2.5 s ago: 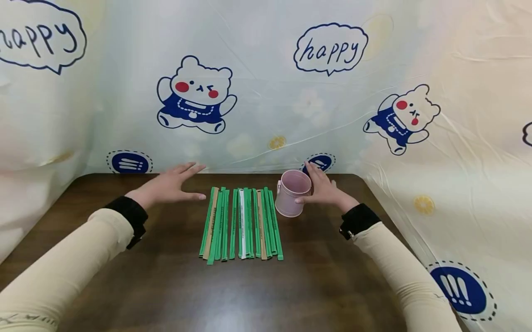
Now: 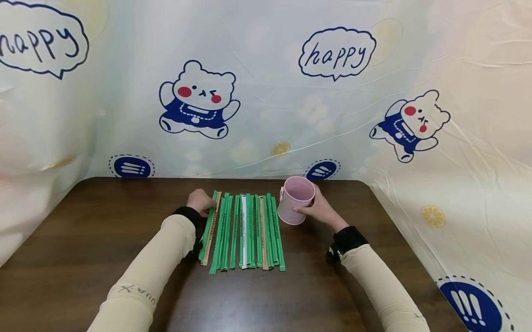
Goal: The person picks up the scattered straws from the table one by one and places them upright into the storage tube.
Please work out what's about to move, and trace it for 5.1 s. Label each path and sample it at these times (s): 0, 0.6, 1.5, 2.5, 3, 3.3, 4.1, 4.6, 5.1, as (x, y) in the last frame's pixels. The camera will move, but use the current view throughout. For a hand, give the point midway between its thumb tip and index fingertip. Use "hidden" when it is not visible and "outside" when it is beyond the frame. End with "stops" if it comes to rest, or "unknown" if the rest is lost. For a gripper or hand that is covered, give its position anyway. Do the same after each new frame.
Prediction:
green wrapped straw: (208, 226) (206, 224) (233, 171) (291, 137) (300, 169) (301, 178) (298, 180) stops
left hand: (206, 207) (203, 202) (228, 148) (284, 119) (298, 152) (298, 166) (292, 169) (288, 171) (286, 173)

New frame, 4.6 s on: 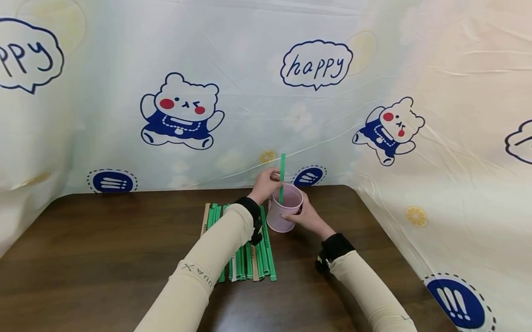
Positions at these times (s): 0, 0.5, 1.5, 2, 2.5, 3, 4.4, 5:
brown wrapped straw: (205, 224) (205, 224) (205, 224) (205, 224) (205, 224) (217, 239) (217, 218) (232, 200)
left hand: (275, 178) (273, 181) (258, 173) (218, 180) (196, 211) (198, 216) (199, 193) (215, 168)

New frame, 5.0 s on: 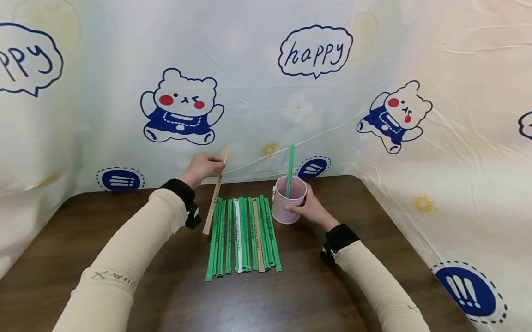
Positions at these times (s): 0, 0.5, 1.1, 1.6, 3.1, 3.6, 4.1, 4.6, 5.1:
brown wrapped straw: (216, 192) (237, 164) (278, 148) (286, 166) (285, 176) (288, 176) stops
left hand: (217, 163) (236, 135) (271, 122) (282, 144) (278, 162) (281, 162) (280, 162) (261, 163) (232, 182)

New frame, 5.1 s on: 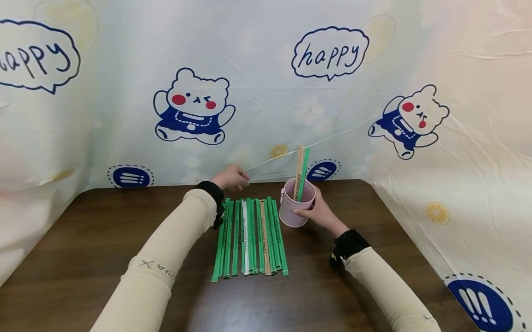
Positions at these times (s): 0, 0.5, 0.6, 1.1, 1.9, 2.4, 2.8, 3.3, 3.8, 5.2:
green wrapped straw: (220, 242) (220, 242) (220, 242) (220, 240) (219, 241) (219, 241) (215, 239) (220, 238) (218, 225) (282, 144)
left hand: (241, 183) (213, 209) (214, 211) (214, 214) (215, 213) (214, 213) (212, 210) (213, 212) (217, 198) (270, 118)

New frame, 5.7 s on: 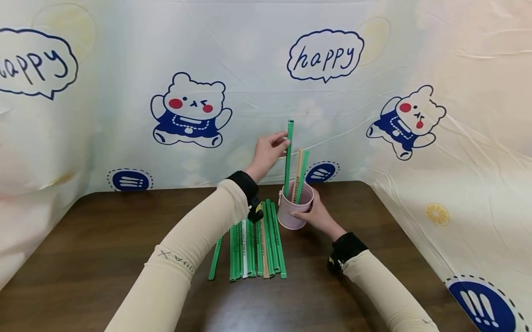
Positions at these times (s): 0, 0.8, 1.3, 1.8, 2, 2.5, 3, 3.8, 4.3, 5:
green wrapped straw: (288, 160) (293, 176) stops
green wrapped straw: (217, 253) (217, 253) (217, 253) (217, 253) (217, 253) (217, 253) (217, 253) (219, 237) (216, 235) (218, 233)
left hand: (281, 137) (287, 158) (285, 164) (284, 167) (281, 166) (251, 174) (213, 205) (218, 208) (217, 206) (215, 202)

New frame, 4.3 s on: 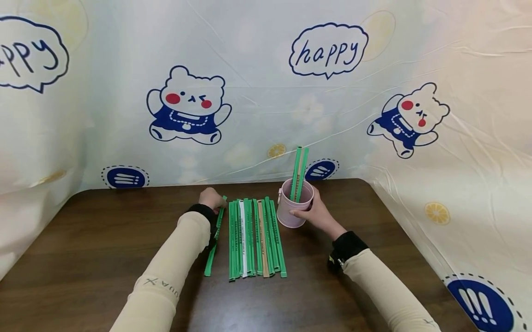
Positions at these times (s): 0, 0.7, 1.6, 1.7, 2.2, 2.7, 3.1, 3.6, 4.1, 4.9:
green wrapped straw: (216, 236) (218, 233) (225, 202) (228, 196) (244, 168) (261, 154) (278, 144) (297, 151) (294, 171) (295, 177)
left hand: (215, 205) (213, 201) (223, 166) (226, 160) (242, 132) (259, 117) (274, 110) (294, 118) (291, 143) (289, 156)

